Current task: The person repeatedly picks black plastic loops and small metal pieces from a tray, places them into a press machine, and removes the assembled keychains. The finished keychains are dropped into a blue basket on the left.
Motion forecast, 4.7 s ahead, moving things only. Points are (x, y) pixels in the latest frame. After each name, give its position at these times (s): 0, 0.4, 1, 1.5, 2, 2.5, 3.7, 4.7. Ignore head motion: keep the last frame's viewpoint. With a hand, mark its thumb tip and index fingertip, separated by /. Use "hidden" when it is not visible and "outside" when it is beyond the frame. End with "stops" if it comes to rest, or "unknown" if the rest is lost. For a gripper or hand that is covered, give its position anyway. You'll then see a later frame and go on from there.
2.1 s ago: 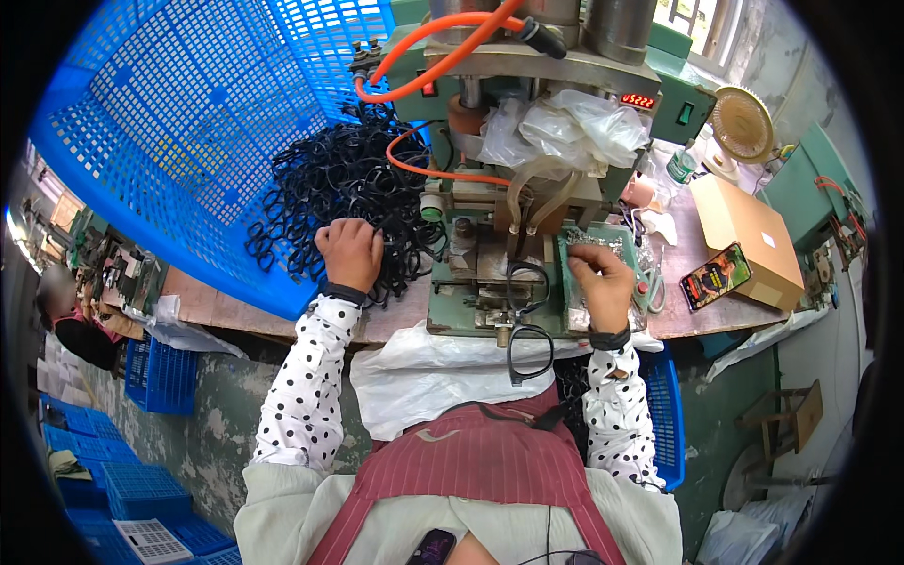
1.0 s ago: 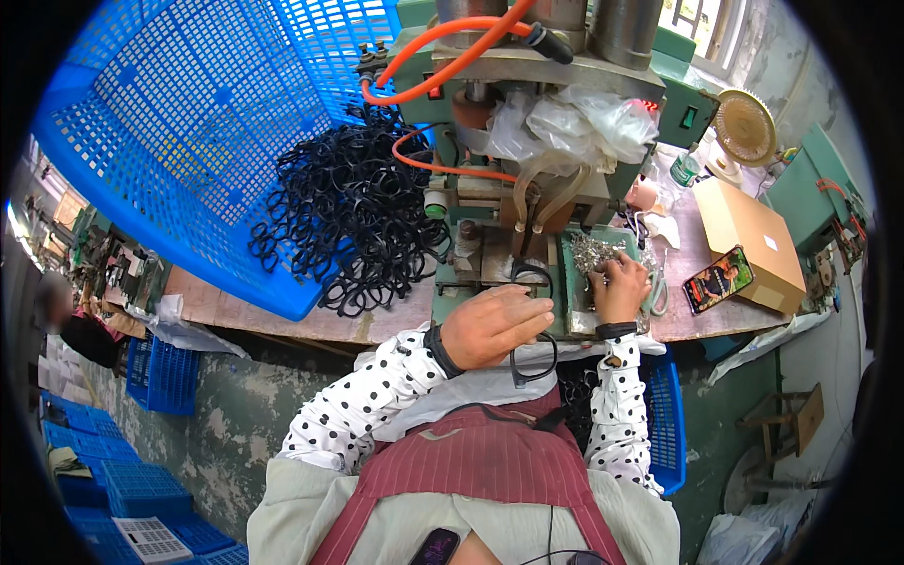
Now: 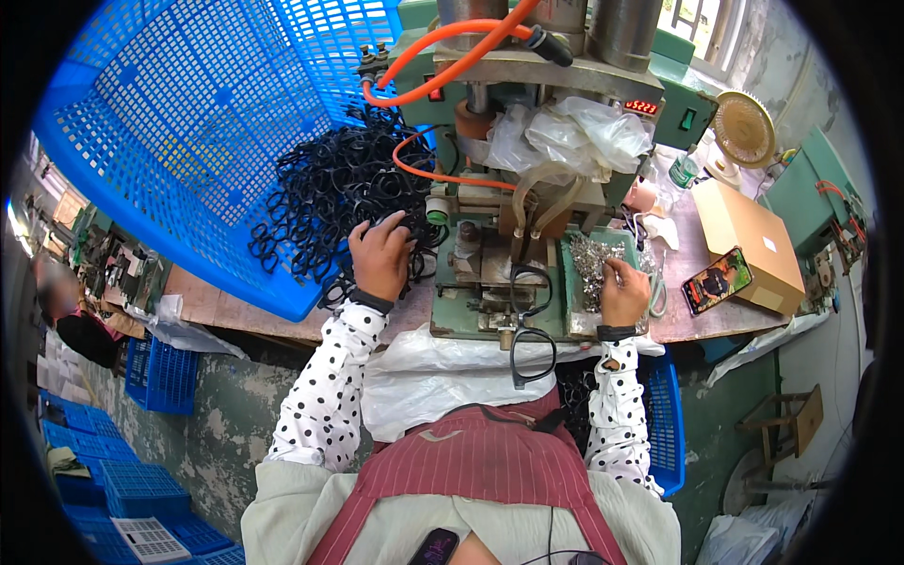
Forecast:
black plastic eyeglass frame: hidden (506, 309) (524, 331) (530, 322) (532, 324) (532, 324) hidden hidden
black plastic eyeglass frame: hidden hidden hidden hidden hidden (375, 228) (532, 328) (532, 326)
left hand: (408, 245)/(408, 233) (501, 317)/(524, 305) (518, 348)/(548, 336) (521, 339)/(552, 326) (427, 257)/(417, 250) (370, 217)/(379, 220) (530, 341)/(553, 322) (389, 256)/(376, 261)
right hand: (606, 266)/(609, 261) (565, 265)/(563, 248) (527, 257)/(556, 223) (597, 274)/(607, 265) (612, 261)/(615, 260) (610, 265)/(610, 260) (603, 255)/(620, 240) (612, 262)/(615, 259)

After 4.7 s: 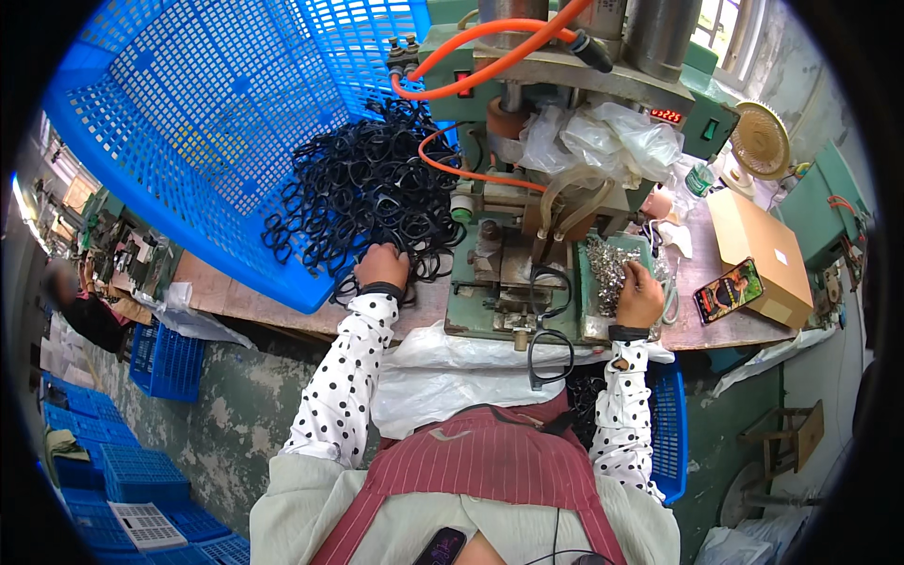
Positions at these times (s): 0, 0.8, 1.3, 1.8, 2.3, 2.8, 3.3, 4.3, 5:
black plastic eyeglass frame: hidden (535, 315) (543, 335) (546, 327) (550, 328) (550, 328) (550, 328) hidden hidden
black plastic eyeglass frame: hidden hidden hidden hidden hidden (380, 235) (539, 314) (548, 326) (549, 329)
left hand: (405, 251)/(391, 256) (541, 331)/(566, 312) (535, 346)/(569, 334) (541, 347)/(572, 331) (409, 216)/(412, 211) (379, 211)/(381, 208) (556, 341)/(573, 310) (538, 342)/(568, 327) (391, 218)/(385, 215)
right hand: (627, 268)/(630, 265) (559, 273)/(562, 259) (581, 253)/(609, 226) (614, 273)/(620, 274) (624, 267)/(625, 265) (617, 265)/(616, 256) (555, 268)/(585, 238) (619, 272)/(625, 272) (625, 272)/(626, 266)

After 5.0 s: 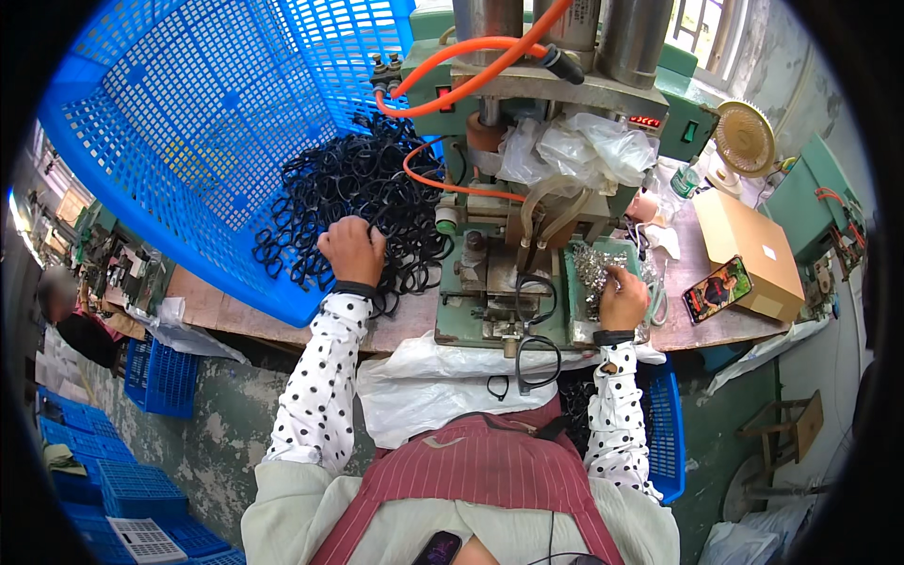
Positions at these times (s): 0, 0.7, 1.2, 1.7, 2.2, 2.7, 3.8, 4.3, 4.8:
black plastic eyeglass frame: hidden hidden hidden hidden hidden (376, 257) (451, 216) (476, 278) (533, 334)
left hand: (378, 232)/(371, 229) (533, 339)/(550, 317) (528, 352)/(557, 339) (524, 349)/(555, 335) (427, 222)/(421, 223) (380, 242)/(380, 255) (448, 214)/(453, 204) (481, 288)/(496, 263) (523, 343)/(552, 328)
right hand: (610, 275)/(611, 269) (540, 278)/(556, 257) (575, 257)/(598, 233) (597, 274)/(606, 271) (605, 267)/(610, 269) (611, 269)/(616, 265) (530, 272)/(543, 259) (520, 266)/(552, 232) (617, 299)/(629, 296)

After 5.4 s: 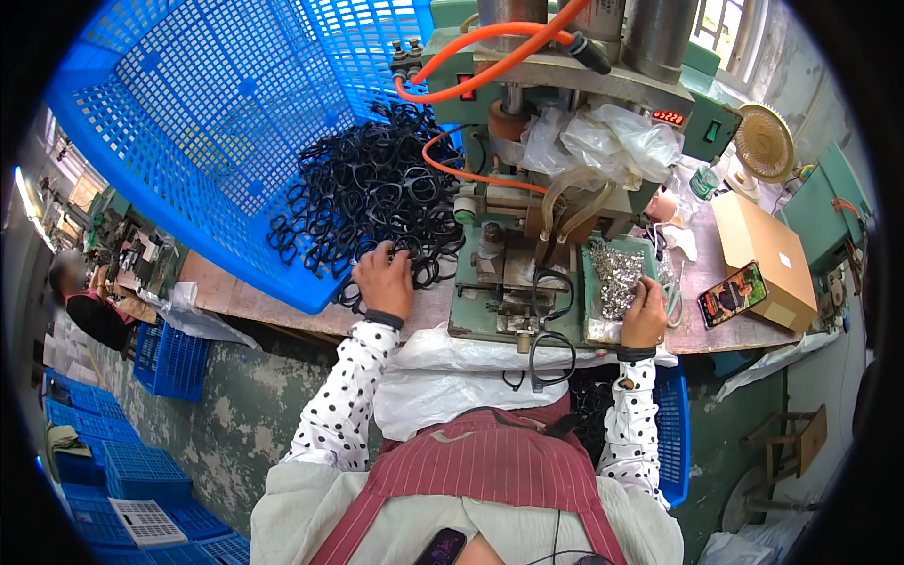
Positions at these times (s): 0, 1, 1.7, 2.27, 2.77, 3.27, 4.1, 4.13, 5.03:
black plastic eyeglass frame: hidden hidden hidden hidden hidden (509, 315) (548, 329) stops
left hand: (411, 267)/(408, 255) (549, 335)/(568, 311) (538, 345)/(573, 333) (486, 301)/(486, 281) (421, 224)/(413, 230) (511, 312)/(533, 296) (543, 343)/(573, 332) (542, 342)/(572, 332) (413, 199)/(408, 188)
right hand: (642, 281)/(644, 277) (555, 277)/(582, 247) (621, 279)/(637, 263) (627, 277)/(630, 273) (629, 280)/(629, 272) (577, 273)/(585, 257) (621, 272)/(636, 258) (622, 278)/(636, 265) (624, 274)/(628, 271)

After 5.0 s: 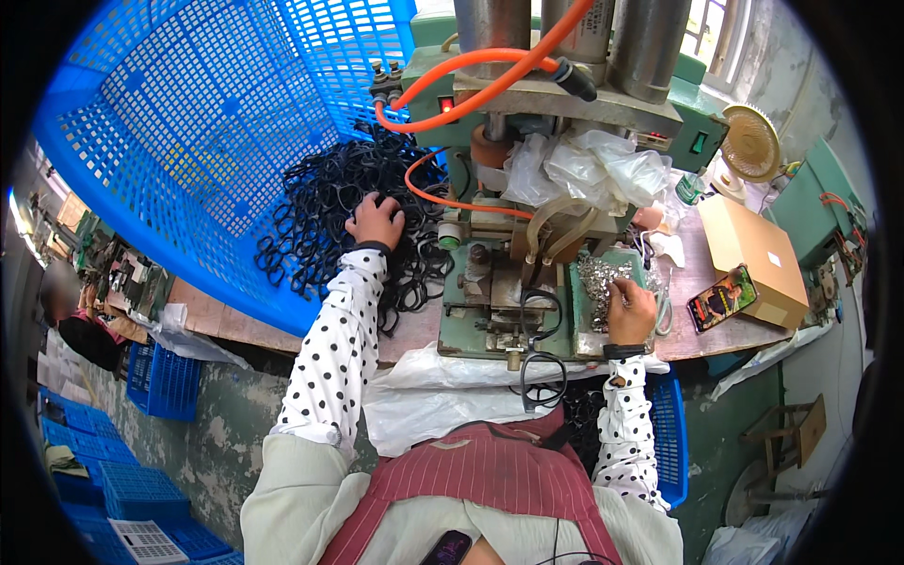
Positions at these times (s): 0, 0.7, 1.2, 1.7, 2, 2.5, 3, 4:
black plastic eyeglass frame: hidden (520, 338) (532, 356) (541, 347) (540, 347) (540, 347) (540, 347) hidden
black plastic eyeglass frame: hidden hidden hidden hidden hidden hidden (461, 319) (538, 346)
left hand: (401, 217)/(395, 206) (515, 340)/(535, 330) (533, 376)/(556, 364) (529, 369)/(561, 353) (524, 382)/(549, 363) (417, 251)/(406, 254) (474, 323)/(486, 302) (528, 362)/(563, 350)
right hand: (613, 286)/(617, 283) (558, 289)/(566, 274) (534, 280)/(562, 251) (618, 313)/(631, 308) (616, 292)/(620, 291) (622, 294)/(627, 285) (580, 288)/(579, 278) (608, 296)/(624, 280)

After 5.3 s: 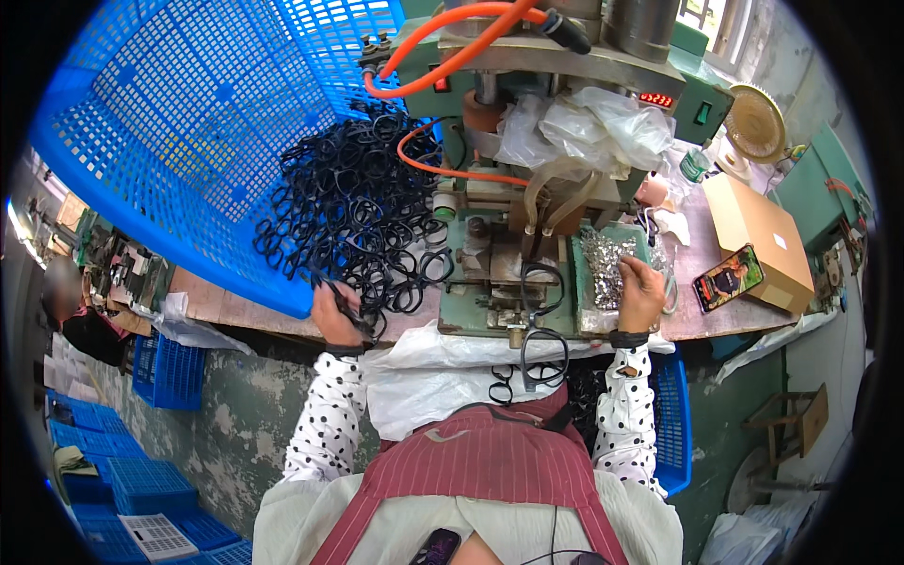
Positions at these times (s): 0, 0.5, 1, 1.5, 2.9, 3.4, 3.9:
black plastic eyeglass frame: (346, 305) (376, 261) (426, 192) (541, 324) (541, 323) (541, 323) hidden
black plastic eyeglass frame: hidden hidden hidden hidden (339, 254) (451, 287) (541, 324)
left hand: (321, 284)/(343, 292) (369, 240)/(380, 248) (436, 201)/(445, 186) (534, 335)/(561, 319) (344, 257)/(337, 242) (460, 289)/(464, 273) (532, 334)/(561, 320)
right hand: (620, 267)/(625, 260) (574, 270)/(574, 257) (529, 253)/(556, 226) (627, 269)/(640, 260) (619, 258)/(619, 252) (537, 260)/(559, 232) (621, 260)/(638, 246)

